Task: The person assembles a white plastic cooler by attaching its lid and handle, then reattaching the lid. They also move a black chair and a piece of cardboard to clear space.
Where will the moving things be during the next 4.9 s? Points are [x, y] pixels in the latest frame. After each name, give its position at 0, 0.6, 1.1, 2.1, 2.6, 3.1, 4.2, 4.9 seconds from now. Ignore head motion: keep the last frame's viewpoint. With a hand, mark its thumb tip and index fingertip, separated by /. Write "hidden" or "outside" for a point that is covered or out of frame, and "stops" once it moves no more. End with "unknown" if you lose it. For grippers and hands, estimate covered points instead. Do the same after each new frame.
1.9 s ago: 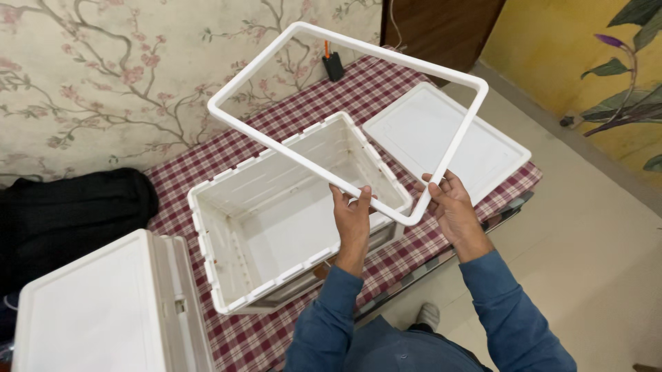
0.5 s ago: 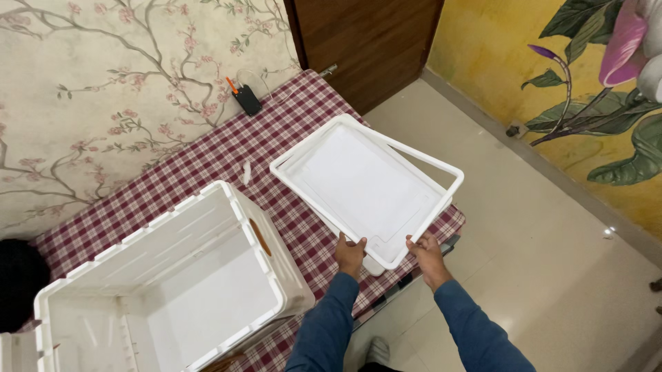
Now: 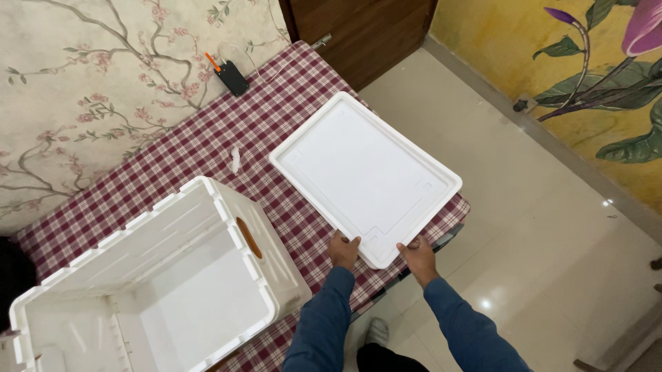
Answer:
white collapsible storage box with orange handles: [155, 289] [155, 289] [155, 289] [149, 313] [143, 320] [151, 313] [115, 335] [97, 345]
left hand: [360, 239]/[348, 230] [360, 249]/[338, 235] [286, 290]/[267, 267] [224, 350]/[224, 343] outside/[196, 353] outside outside outside
right hand: [398, 244]/[409, 238] [397, 240]/[425, 234] [298, 266]/[299, 254] [239, 330]/[238, 325] [221, 346]/[218, 333] outside outside outside

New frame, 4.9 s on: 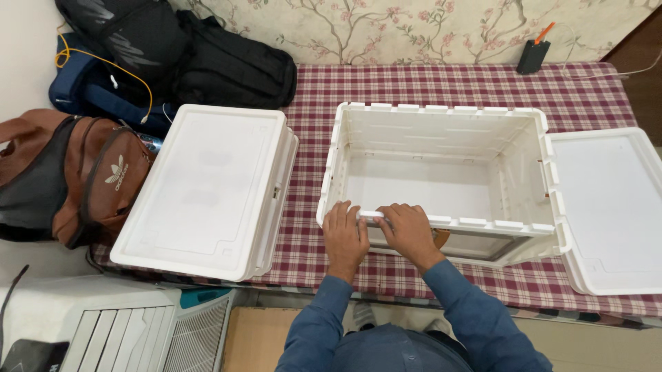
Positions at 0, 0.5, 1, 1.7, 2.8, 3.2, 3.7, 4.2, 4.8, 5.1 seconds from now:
white collapsible storage box with orange handles: [440, 184] [443, 186] [440, 186] [432, 197] [396, 164] stops
left hand: [363, 220]/[357, 207] [372, 206]/[363, 192] [377, 184]/[367, 171] [392, 197]/[376, 173] [373, 166]/[360, 155] [281, 223]/[259, 211] [219, 293]/[203, 290] [223, 277]/[219, 283] [202, 273]/[215, 259] [207, 267]/[219, 260]
right hand: [376, 219]/[379, 212] [416, 210]/[427, 194] [419, 205]/[427, 174] [413, 188]/[418, 161] [368, 161]/[372, 145] [285, 201]/[280, 185] [236, 257]/[237, 234] [235, 237]/[247, 238] [224, 223]/[230, 231] [223, 221]/[229, 228]

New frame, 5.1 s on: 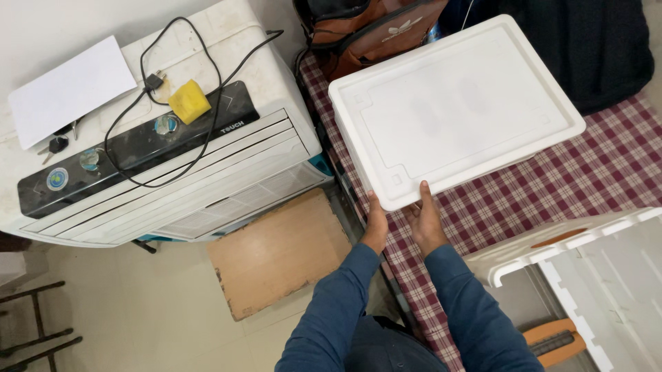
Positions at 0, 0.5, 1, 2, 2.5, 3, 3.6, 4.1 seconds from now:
white collapsible storage box with orange handles: [584, 300] [584, 300] [584, 300] [584, 300] [584, 300] [584, 300] outside outside
left hand: [370, 193]/[377, 191] [375, 189]/[371, 184] [391, 191]/[374, 182] [385, 201]/[375, 196] [390, 224]/[386, 214] [458, 290]/[453, 262] [481, 335]/[480, 295] [522, 328]/[511, 288]
right hand: [426, 184]/[415, 185] [422, 181]/[411, 185] [425, 179]/[426, 180] [436, 190]/[439, 195] [442, 218]/[450, 207] [485, 295]/[484, 273] [497, 308]/[511, 286] [566, 313]/[580, 293]

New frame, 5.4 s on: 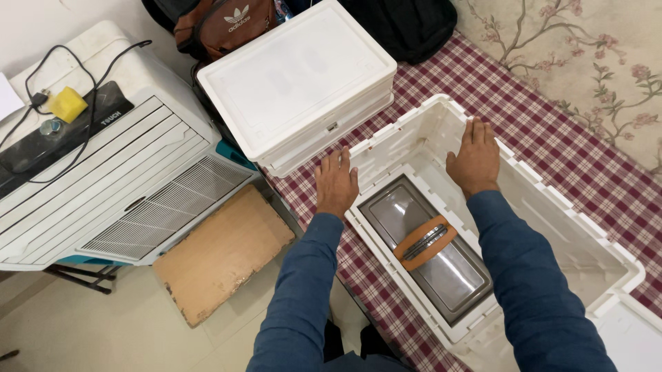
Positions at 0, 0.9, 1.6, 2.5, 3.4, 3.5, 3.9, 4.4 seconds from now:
white collapsible storage box with orange handles: [484, 232] [488, 232] [488, 233] [463, 252] [484, 246] [484, 243] [485, 247] [479, 256]
left hand: [356, 171]/[345, 148] [353, 165]/[341, 144] [360, 185]/[351, 151] [439, 276]/[438, 236] [606, 292]/[630, 249] [594, 281]/[628, 247] [564, 279]/[608, 259] [505, 312]/[541, 297]
right hand: [450, 155]/[472, 120] [454, 154]/[472, 124] [471, 159]/[482, 130] [566, 280]/[613, 264] [616, 299]/outside [617, 300]/outside [621, 302]/outside [617, 299]/[660, 275]

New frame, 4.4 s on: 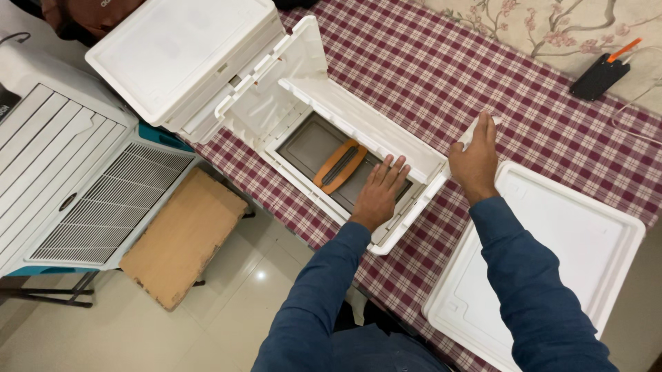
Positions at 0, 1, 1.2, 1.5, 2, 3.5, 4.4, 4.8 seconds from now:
white collapsible storage box with orange handles: [350, 143] [351, 149] [349, 149] [336, 147] [341, 150] [309, 138] [340, 151] [352, 159]
left hand: [387, 188]/[408, 164] [362, 209]/[357, 185] [335, 199]/[323, 177] [306, 187]/[292, 173] [274, 190]/[272, 175] [142, 143]/[164, 128] [204, 151]/[223, 138] [213, 156]/[231, 145]
right hand: [459, 143]/[487, 112] [448, 141]/[450, 131] [427, 138]/[429, 134] [379, 142]/[385, 137] [346, 151]/[354, 140] [188, 110]/[195, 84] [277, 160]/[289, 154] [281, 182]/[303, 172]

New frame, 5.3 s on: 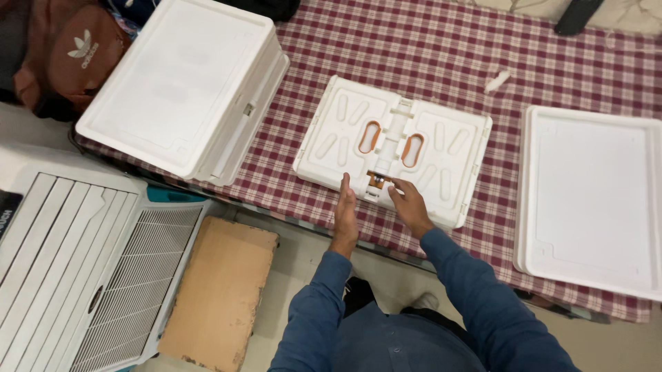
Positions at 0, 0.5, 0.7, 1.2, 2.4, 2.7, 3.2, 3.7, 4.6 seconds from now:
white rectangular plastic rim frame: [598, 202] [598, 202] [598, 202] [585, 207] [610, 196] [585, 166] [453, 130] [391, 151] [382, 157]
left hand: [348, 189]/[345, 173] [472, 258]/[460, 233] [526, 283]/[509, 256] [582, 296]/[558, 271] [558, 275]/[533, 254] [524, 259]/[507, 237] [416, 224]/[406, 205] [353, 202]/[348, 189] [366, 188]/[361, 179]
right hand: [390, 187]/[391, 179] [504, 247]/[503, 240] [561, 277]/[558, 272] [594, 296]/[590, 301] [592, 273]/[575, 274] [581, 259]/[565, 260] [494, 211]/[483, 217] [441, 207]/[438, 213] [449, 204]/[459, 203]

